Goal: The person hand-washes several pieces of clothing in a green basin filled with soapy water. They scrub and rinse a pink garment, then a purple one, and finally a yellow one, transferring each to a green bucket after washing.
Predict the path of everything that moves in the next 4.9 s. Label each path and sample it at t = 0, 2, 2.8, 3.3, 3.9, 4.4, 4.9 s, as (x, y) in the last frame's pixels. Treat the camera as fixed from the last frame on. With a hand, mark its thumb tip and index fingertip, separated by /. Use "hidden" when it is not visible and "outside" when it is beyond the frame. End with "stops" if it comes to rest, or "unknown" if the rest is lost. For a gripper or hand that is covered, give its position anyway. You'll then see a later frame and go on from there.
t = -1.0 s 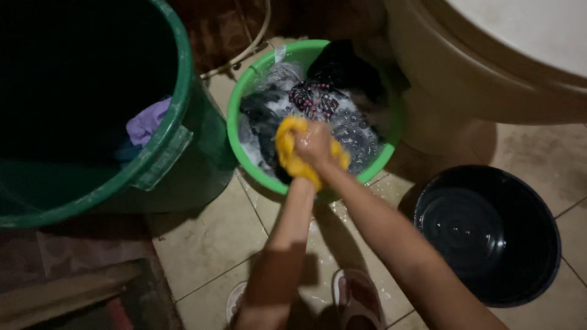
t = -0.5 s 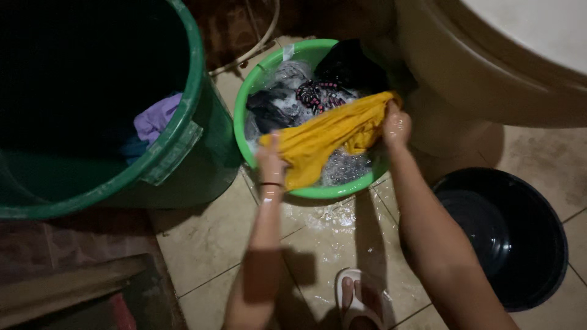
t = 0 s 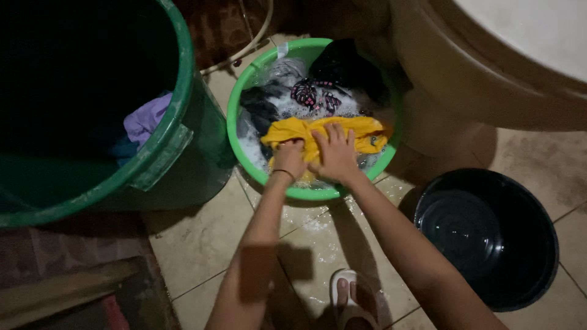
yellow garment: (326, 136) (310, 111) (328, 135) (319, 107) (287, 142) (310, 133) (317, 141)
left hand: (307, 162)/(301, 143) (237, 83)/(235, 75) (315, 140)/(309, 141) (257, 83)/(285, 83) (296, 125)/(304, 119) (258, 131)/(263, 130) (318, 163)/(310, 132)

